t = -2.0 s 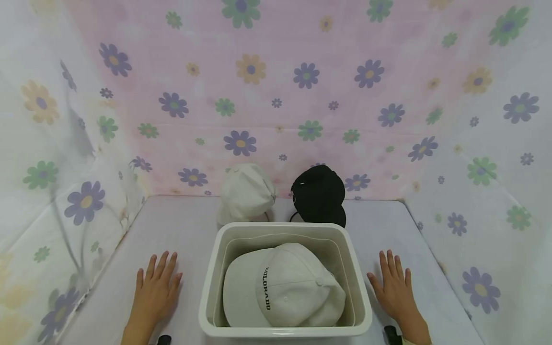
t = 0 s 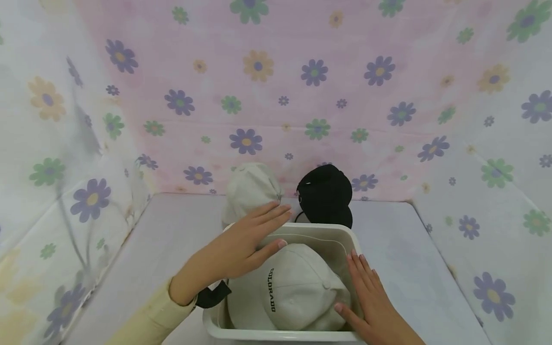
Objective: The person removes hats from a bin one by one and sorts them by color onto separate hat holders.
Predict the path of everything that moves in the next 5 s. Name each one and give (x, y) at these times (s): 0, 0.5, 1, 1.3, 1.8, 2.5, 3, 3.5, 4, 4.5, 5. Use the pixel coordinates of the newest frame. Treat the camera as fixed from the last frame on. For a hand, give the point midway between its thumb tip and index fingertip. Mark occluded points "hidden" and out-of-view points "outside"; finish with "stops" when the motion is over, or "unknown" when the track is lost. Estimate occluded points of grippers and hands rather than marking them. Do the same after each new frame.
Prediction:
white COLORADO baseball cap: (289, 289) (289, 289) (289, 289) (289, 289) (295, 295) (292, 295) (291, 296) (293, 294) (304, 285) (302, 256) (268, 176)
left hand: (284, 229) (308, 240) (319, 260) (325, 274) (328, 283) (326, 279) (328, 282) (323, 270) (318, 255) (296, 211) (251, 138)
right hand: (333, 277) (335, 281) (338, 287) stops

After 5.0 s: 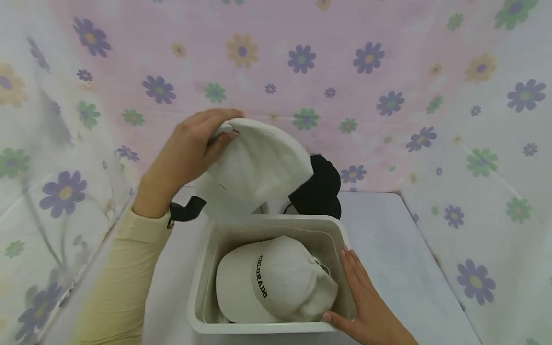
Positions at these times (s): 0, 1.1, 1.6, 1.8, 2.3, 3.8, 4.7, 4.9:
white COLORADO baseball cap: (252, 168) (242, 180) (238, 172) (241, 182) (243, 185) (236, 186) stops
left hand: (234, 128) (235, 151) (231, 135) (242, 150) (242, 153) (205, 162) (175, 197) (179, 199)
right hand: (326, 281) (325, 281) (325, 281) (326, 281) (325, 282) (327, 277) (258, 168) (255, 166)

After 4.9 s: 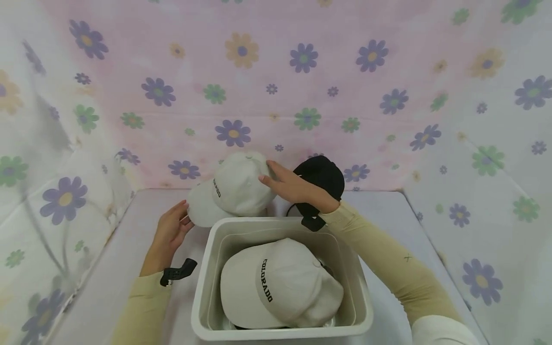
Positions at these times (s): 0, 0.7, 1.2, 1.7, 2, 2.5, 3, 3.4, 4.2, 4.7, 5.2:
white COLORADO baseball cap: (236, 189) (236, 187) (230, 184) (230, 178) (234, 175) (235, 184) (236, 187) (234, 188) (238, 189) stops
left hand: (181, 202) (191, 201) (179, 189) (183, 186) (187, 185) (191, 193) (201, 206) (201, 207) (197, 204) (197, 208) (181, 217)
right hand: (258, 168) (261, 164) (257, 169) (262, 167) (265, 154) (254, 183) (257, 186) (258, 189) (257, 184) (256, 191) (267, 187)

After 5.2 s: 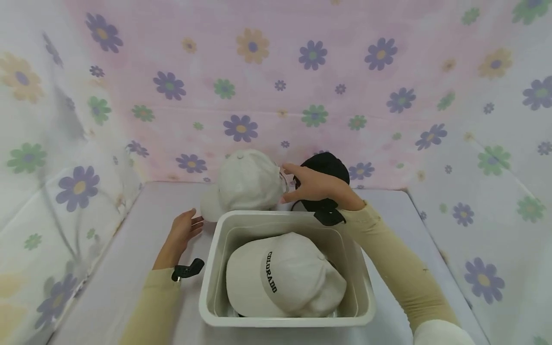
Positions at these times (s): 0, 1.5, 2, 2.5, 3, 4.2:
left hand: (188, 210) (247, 171) (298, 202) (313, 228) (323, 250) (319, 266)
right hand: (274, 182) (336, 277) stops

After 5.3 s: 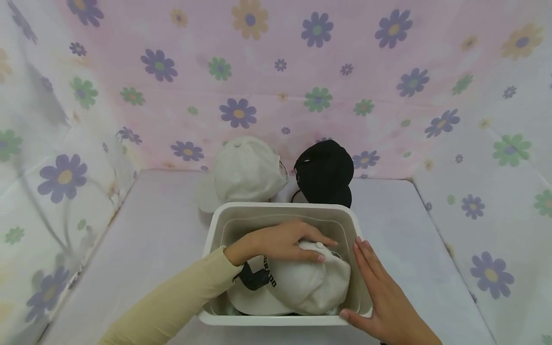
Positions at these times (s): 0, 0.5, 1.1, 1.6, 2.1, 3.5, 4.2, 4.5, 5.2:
white COLORADO baseball cap: (290, 274) (292, 271) (295, 271) (295, 272) (297, 270) (234, 140) (242, 167) (245, 170) (242, 143)
left hand: (324, 253) (325, 247) (327, 246) (324, 252) (323, 244) (219, 91) (240, 129) (243, 135) (221, 90)

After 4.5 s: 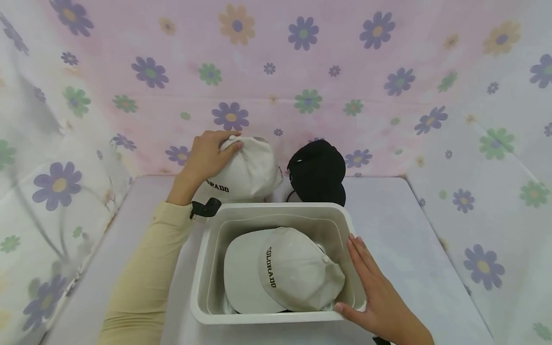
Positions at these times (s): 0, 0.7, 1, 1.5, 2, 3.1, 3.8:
white COLORADO baseball cap: (238, 172) (234, 146) (235, 153) (237, 175) (228, 157) (245, 173) (246, 176)
left hand: (235, 138) (211, 95) (221, 103) (239, 129) (224, 112) (245, 139) (244, 153)

